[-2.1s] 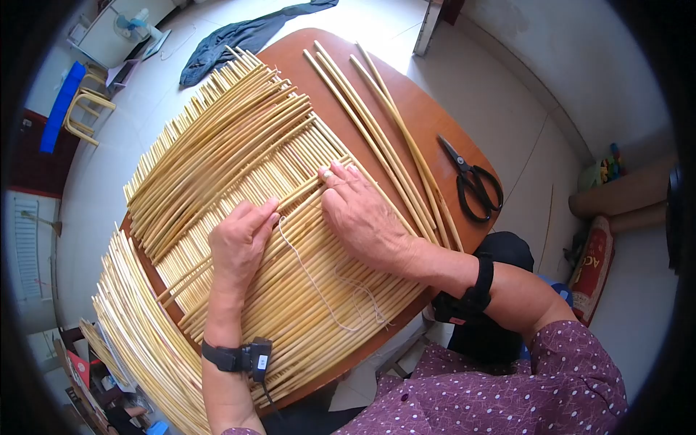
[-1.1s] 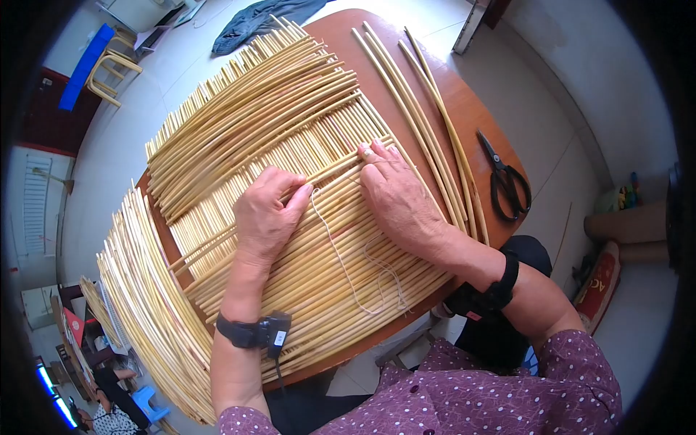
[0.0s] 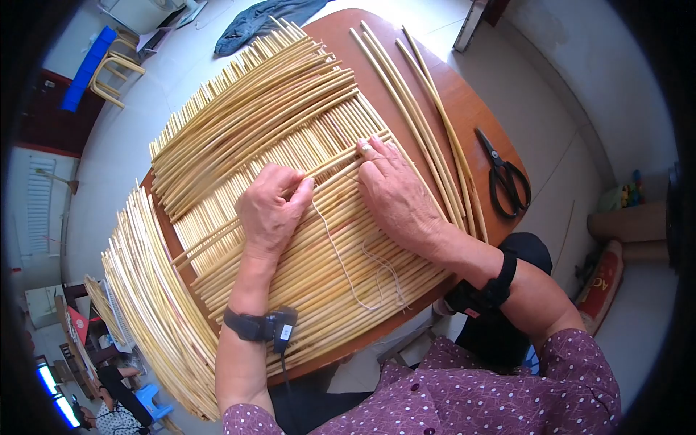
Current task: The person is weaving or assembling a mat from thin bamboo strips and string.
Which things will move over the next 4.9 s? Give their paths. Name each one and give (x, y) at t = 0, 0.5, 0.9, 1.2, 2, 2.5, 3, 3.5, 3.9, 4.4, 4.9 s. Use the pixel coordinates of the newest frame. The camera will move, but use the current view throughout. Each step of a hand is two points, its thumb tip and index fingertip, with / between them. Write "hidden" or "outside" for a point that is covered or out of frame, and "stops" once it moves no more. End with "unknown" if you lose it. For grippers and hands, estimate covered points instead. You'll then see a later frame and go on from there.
pair of thin bamboo strips: (285, 190) (273, 256) (279, 288) (281, 288) (287, 291) (296, 293) (300, 296) (306, 301) (313, 299) (249, 319) (229, 304)
white string with needle: (346, 274) (352, 288) (331, 245) (331, 244) (331, 245) (331, 245) (358, 302) (350, 286) (353, 295) (353, 321) (339, 283)
left hand: (306, 181)/(300, 180) (291, 248)/(283, 242) (294, 277)/(283, 272) (294, 278)/(283, 273) (300, 281)/(292, 277) (309, 282)/(300, 279) (316, 286)/(304, 278) (323, 288)/(314, 281) (337, 289)/(328, 281) (279, 293)/(266, 290) (257, 277)/(243, 280)
right hand: (367, 179)/(369, 173) (343, 255)/(351, 251) (336, 292)/(325, 278) (333, 290)/(322, 276) (338, 285)/(338, 283) (336, 288)/(330, 276) (334, 279)/(324, 282) (332, 253)/(323, 267) (340, 252)/(329, 255) (299, 298)/(281, 288) (245, 267)/(256, 242)

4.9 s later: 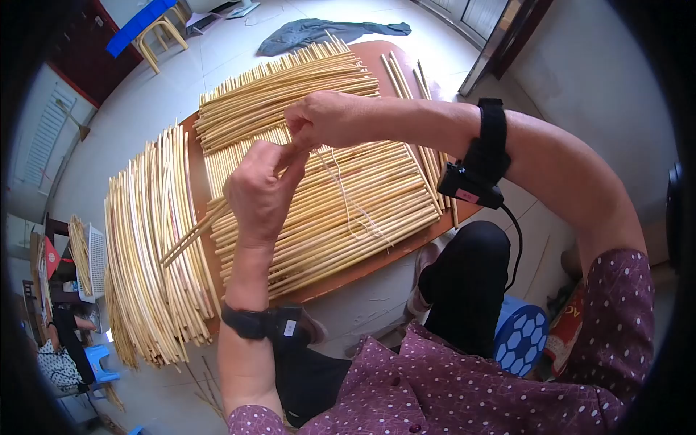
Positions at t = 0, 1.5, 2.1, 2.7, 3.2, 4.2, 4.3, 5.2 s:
pair of thin bamboo strips: (272, 172) (315, 120) (317, 119) (316, 134) (320, 135) (325, 131) stops
white string with needle: (346, 202) (340, 145) (334, 114) (342, 89) stops
left hand: (304, 154)/(292, 154) (330, 135)/(325, 131) (332, 132)/(327, 130) (328, 142)/(321, 142) (333, 145)/(328, 142) (331, 146)/(336, 136) (328, 147)/(337, 135) (329, 155)/(340, 139)
right hand: (294, 151)/(304, 142) (328, 120)/(330, 119) (322, 93)/(322, 93) (333, 54)/(337, 56) (331, 58)/(335, 60) (329, 46)/(327, 47) (328, 47)/(327, 48) (332, 46)/(334, 48)

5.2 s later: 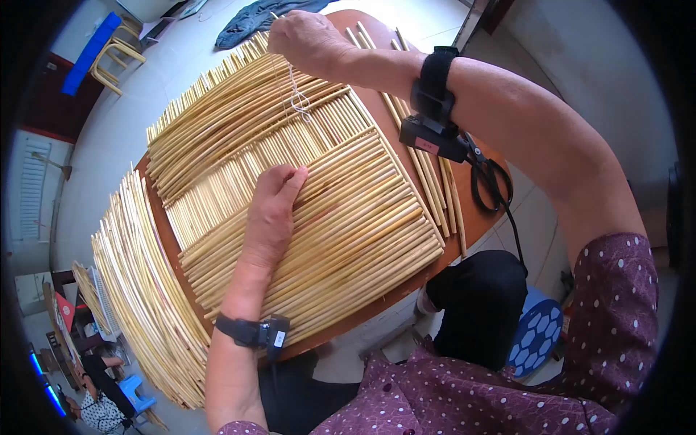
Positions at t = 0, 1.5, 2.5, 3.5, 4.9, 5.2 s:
white string with needle: (297, 97) (315, 101) (345, 248) (317, 214) (335, 229) (335, 229)
left hand: (295, 192)/(304, 170) (295, 191)/(304, 171) (284, 191)/(290, 173) (243, 149)/(242, 137) (273, 204)/(282, 210) (263, 202)/(282, 216)
right hand: (269, 41)/(274, 41) (296, 46)/(297, 47) (321, 215)/(328, 210) (299, 265)/(284, 254) (305, 171)/(297, 179) (306, 172)/(299, 183)

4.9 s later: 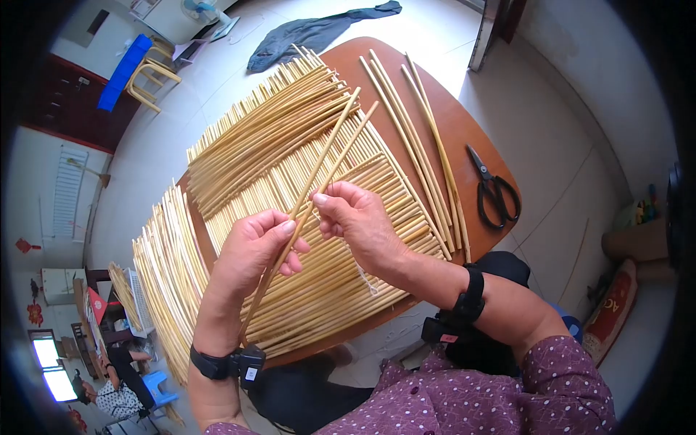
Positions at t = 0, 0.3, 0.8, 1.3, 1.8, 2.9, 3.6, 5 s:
pair of thin bamboo strips: (300, 213) (296, 220) (301, 227) (293, 226) (260, 246) (265, 243) (251, 256) (236, 261)
left hand: (290, 221)/(298, 227) (282, 220)/(300, 231) (287, 237)/(306, 249) (331, 332)/(330, 307) (221, 270)/(234, 258) (231, 267)/(235, 258) (213, 279)/(220, 270) (208, 291)/(207, 275)
right hand: (316, 195)/(310, 202) (318, 196)/(313, 205) (311, 200)/(309, 212) (329, 179)/(328, 190) (326, 185)/(324, 194) (329, 180)/(325, 179) (357, 166)/(354, 171) (337, 175)/(336, 177)

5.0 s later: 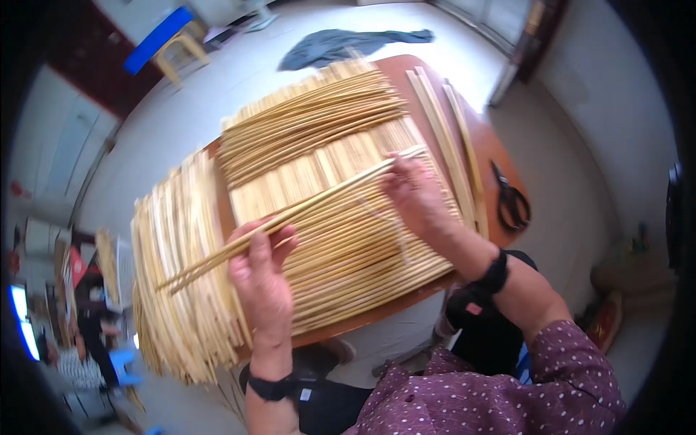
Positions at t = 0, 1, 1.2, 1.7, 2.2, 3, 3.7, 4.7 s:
pair of thin bamboo strips: (291, 213) (325, 202) (320, 205) (346, 204) (334, 213) (339, 228) (328, 207) (318, 207)
left hand: (257, 236)/(257, 220) (289, 225)/(300, 215) (286, 228)/(296, 216) (180, 299)/(149, 254) (291, 251)/(294, 239) (307, 261)/(313, 252) (244, 236)/(245, 221) (316, 231)/(320, 219)
right hand: (400, 155)/(397, 157) (397, 160)/(386, 163) (395, 160)/(385, 164) (398, 155)/(390, 158) (388, 168)/(378, 173) (383, 176)/(371, 175) (389, 169)/(375, 174) (401, 160)/(397, 166)

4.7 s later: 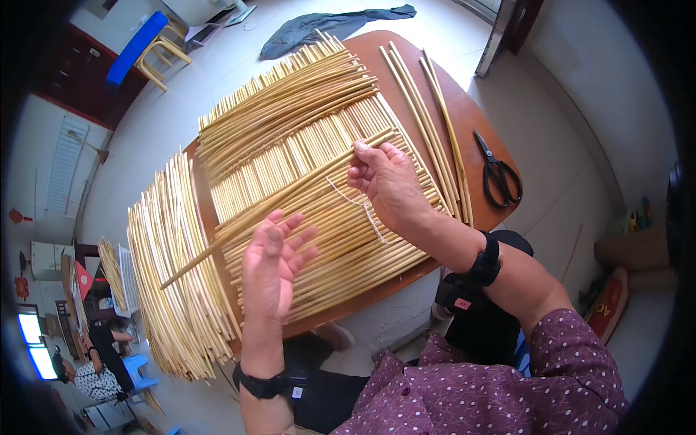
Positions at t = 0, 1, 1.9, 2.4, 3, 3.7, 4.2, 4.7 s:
pair of thin bamboo strips: (276, 200) (269, 213) (280, 199) (283, 197) (252, 216) (269, 205) (280, 204) (288, 229)
left hand: (270, 227)/(282, 211) (243, 219)/(255, 216) (235, 223)/(241, 215) (236, 222)/(242, 213) (210, 232)/(227, 227) (219, 224)/(231, 219) (283, 224)/(279, 223) (305, 224)/(300, 205)
right hand: (359, 141)/(357, 149) (357, 145)/(358, 155) (351, 143)/(346, 160) (361, 137)/(350, 151) (363, 138)/(355, 148) (363, 136)/(351, 147) (360, 143)/(350, 153) (347, 162)/(340, 173)

